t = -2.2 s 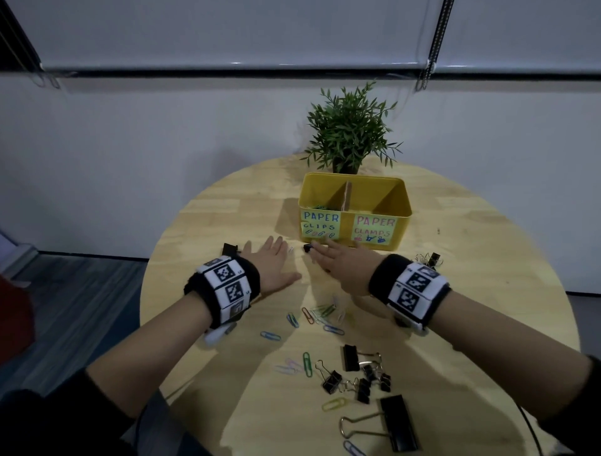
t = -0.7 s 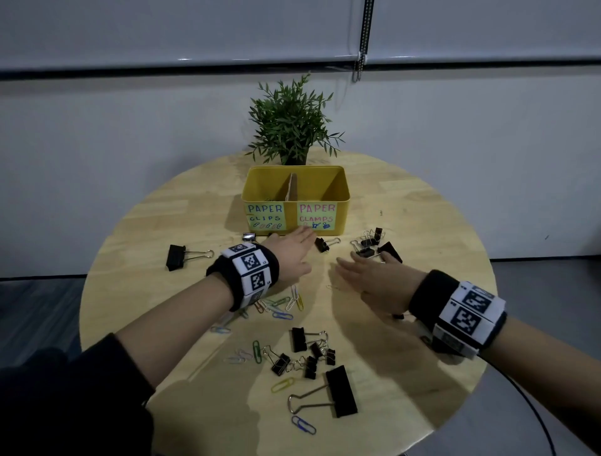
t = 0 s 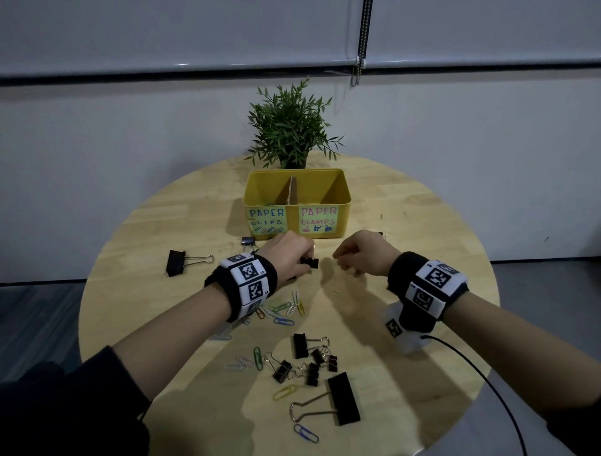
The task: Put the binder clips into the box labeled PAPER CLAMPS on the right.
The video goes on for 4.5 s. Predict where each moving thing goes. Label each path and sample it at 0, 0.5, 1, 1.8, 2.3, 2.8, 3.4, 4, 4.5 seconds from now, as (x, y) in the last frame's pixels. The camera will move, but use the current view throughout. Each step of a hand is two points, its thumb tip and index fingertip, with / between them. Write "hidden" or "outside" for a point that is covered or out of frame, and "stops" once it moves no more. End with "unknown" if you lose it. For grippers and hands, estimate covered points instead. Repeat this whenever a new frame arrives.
extra-large black binder clip: (344, 399) (344, 399) (344, 399) (344, 399) (344, 399) (344, 399) (368, 376) hidden hidden
large black binder clip: (391, 258) (391, 258) (387, 260) (342, 260) (314, 260) (306, 268) stops
medium black binder clip: (300, 345) (300, 345) (300, 345) (300, 345) (300, 345) (300, 345) (300, 345) (337, 321) (337, 324)
small black binder clip: (282, 371) (282, 371) (282, 371) (282, 371) (282, 371) (282, 371) (282, 371) (263, 398) (202, 396)
small black binder clip: (292, 276) (292, 276) (286, 287) hidden hidden (284, 273) stops
green paper clip: (258, 358) (258, 358) (258, 358) (258, 358) (258, 358) hidden hidden (241, 396) (243, 404)
left hand: (311, 266)/(307, 257) (299, 255)/(301, 243) (300, 284)/(297, 254) (341, 305)/(342, 272) (310, 274)/(302, 242) (287, 362)/(301, 317) (275, 400)/(280, 327) outside/(257, 386) outside/(204, 378)
right hand: (342, 258)/(337, 259) (315, 327)/(308, 287) (392, 258)/(378, 240) (413, 280)/(381, 266) (378, 315)/(371, 280) (351, 340)/(316, 311) (360, 408)/(323, 346) (348, 389)/(319, 339) (349, 398)/(313, 355)

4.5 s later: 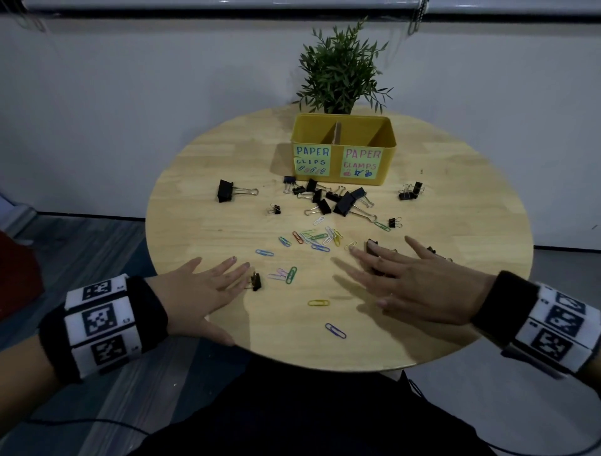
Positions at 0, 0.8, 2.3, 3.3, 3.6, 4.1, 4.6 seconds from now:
small black binder clip: (255, 281) hidden hidden (267, 295) stops
blue paper clip: (335, 331) (335, 331) (335, 331) (335, 331) (335, 331) (317, 255) hidden
light blue paper clip: (265, 252) (285, 241) hidden hidden hidden hidden hidden
left hand: (239, 344)/(252, 278) (324, 306)/(303, 244) (319, 306)/(289, 244) (294, 255)/(283, 228) (302, 267)/(301, 234) (299, 257)/(298, 243) (309, 260)/(301, 239)
right hand: (379, 303)/(348, 270) (387, 293)/(369, 251) (342, 257)/(334, 224) (327, 259)/(341, 227) (332, 276)/(341, 235) (321, 261)/(332, 237) (315, 259)/(318, 234)

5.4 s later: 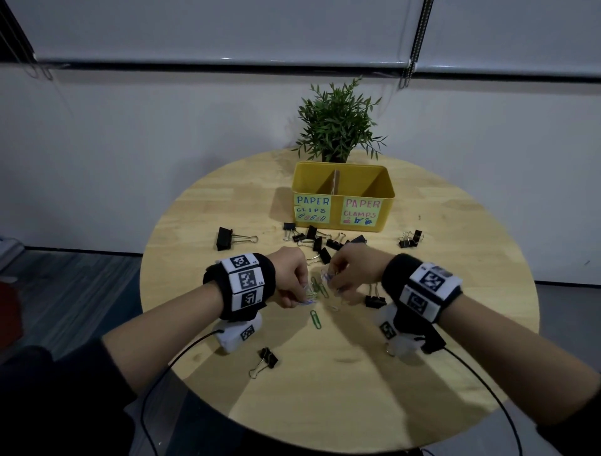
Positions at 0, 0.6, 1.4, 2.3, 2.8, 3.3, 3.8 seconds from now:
bunch of colored paper clips: (317, 287) (308, 169) hidden hidden hidden hidden hidden
left hand: (301, 300)/(299, 294) (309, 176)/(304, 177) (288, 294)/(283, 292) (321, 327)/(321, 308) (318, 317)/(315, 311) (311, 313)/(307, 309) (303, 183)/(300, 182)
right hand: (330, 286)/(335, 285) (316, 177)/(320, 182) (334, 285)/(310, 281) (345, 300)/(340, 281) (330, 324)/(328, 301) (327, 320)/(327, 311) (330, 308)/(328, 311)

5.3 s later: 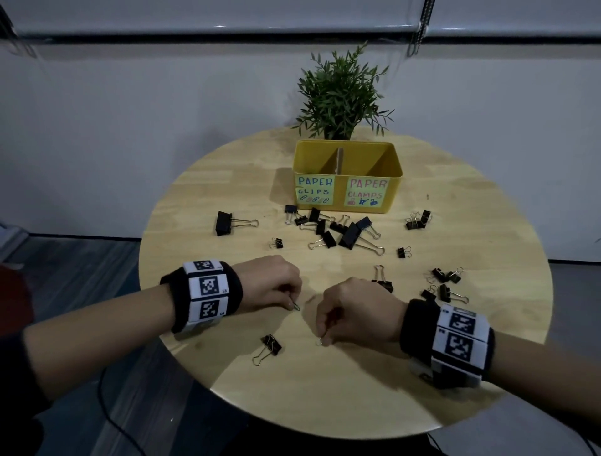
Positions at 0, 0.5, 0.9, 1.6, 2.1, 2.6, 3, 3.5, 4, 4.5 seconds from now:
large black binder clip: (224, 224) hidden hidden (256, 202) (330, 237) (336, 219) (345, 164) hidden hidden hidden
extra-large black binder clip: (435, 317) (435, 317) (435, 317) (435, 317) (435, 317) (435, 317) (435, 317) (435, 317) (444, 313) (385, 283)
large black binder clip: (350, 236) (350, 236) (350, 236) (349, 224) (365, 221) (378, 201) (379, 168) hidden hidden hidden
left hand: (297, 304)/(293, 300) (295, 148)/(289, 150) (289, 145)/(286, 143) (255, 217)/(255, 202) (337, 251)/(335, 231) (339, 230)/(338, 227) (349, 155)/(344, 162) (404, 207)/(394, 180) (458, 339)/(418, 285) (383, 301)/(375, 271)
right hand: (322, 342)/(321, 331) (344, 234)/(342, 237) (328, 142)/(325, 134) (340, 236)/(349, 218) (357, 233)/(362, 212) (364, 215)/(369, 213) (379, 110)/(393, 126) (458, 260)/(441, 232) (448, 304)/(439, 276) (412, 301)/(416, 272)

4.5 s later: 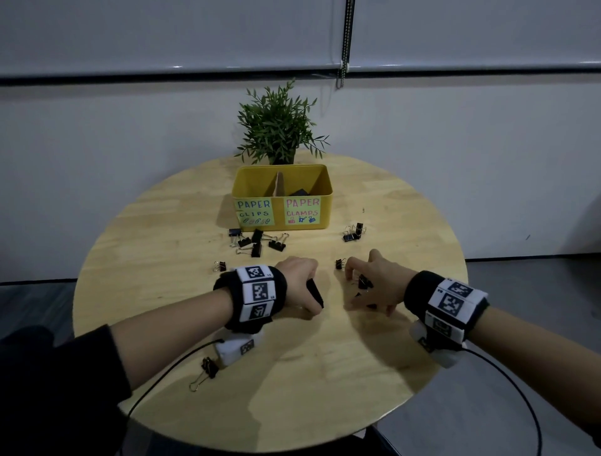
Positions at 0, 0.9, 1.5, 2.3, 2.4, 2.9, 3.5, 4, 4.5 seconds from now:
small black binder clip: (364, 282) (355, 261) hidden hidden hidden hidden hidden hidden hidden
bunch of small black binder clips: (353, 233) (353, 233) (353, 233) (327, 257) (327, 256) (313, 162) hidden hidden hidden
small black binder clip: (277, 245) (277, 245) (277, 245) (277, 245) (277, 245) (277, 245) (277, 245) (289, 239) (259, 212)
small dark binder clip: (235, 232) (235, 231) (236, 230) (276, 258) (274, 258) (273, 246) hidden hidden hidden
left hand: (319, 311)/(310, 283) (279, 173)/(273, 166) (243, 236)/(234, 228) (279, 271)/(279, 257) (277, 274)/(279, 259) (274, 259)/(278, 242) (292, 191)/(294, 181) (299, 253)/(288, 241) (272, 258)/(276, 256)
right hand: (345, 307)/(349, 280) (346, 259)/(344, 257) (357, 184)/(359, 184) (325, 264)/(319, 264) (324, 264)/(318, 266) (302, 169)/(299, 164) (335, 280)/(339, 249) (305, 263)/(312, 257) (315, 233)/(316, 235)

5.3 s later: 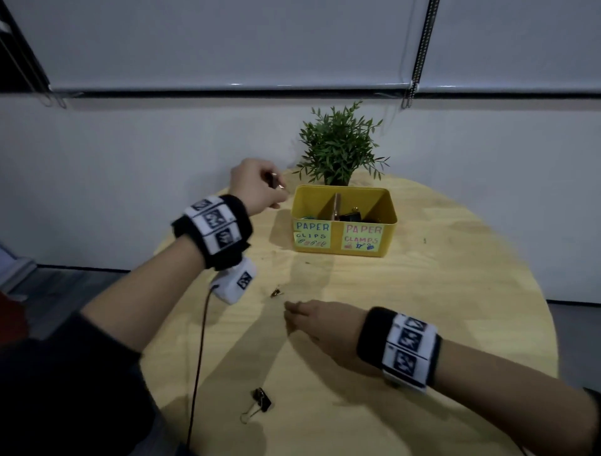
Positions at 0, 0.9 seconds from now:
left hand: (286, 199)/(285, 189) (255, 412)/(280, 375)
right hand: (314, 328)/(284, 309) (290, 301)/(262, 288)

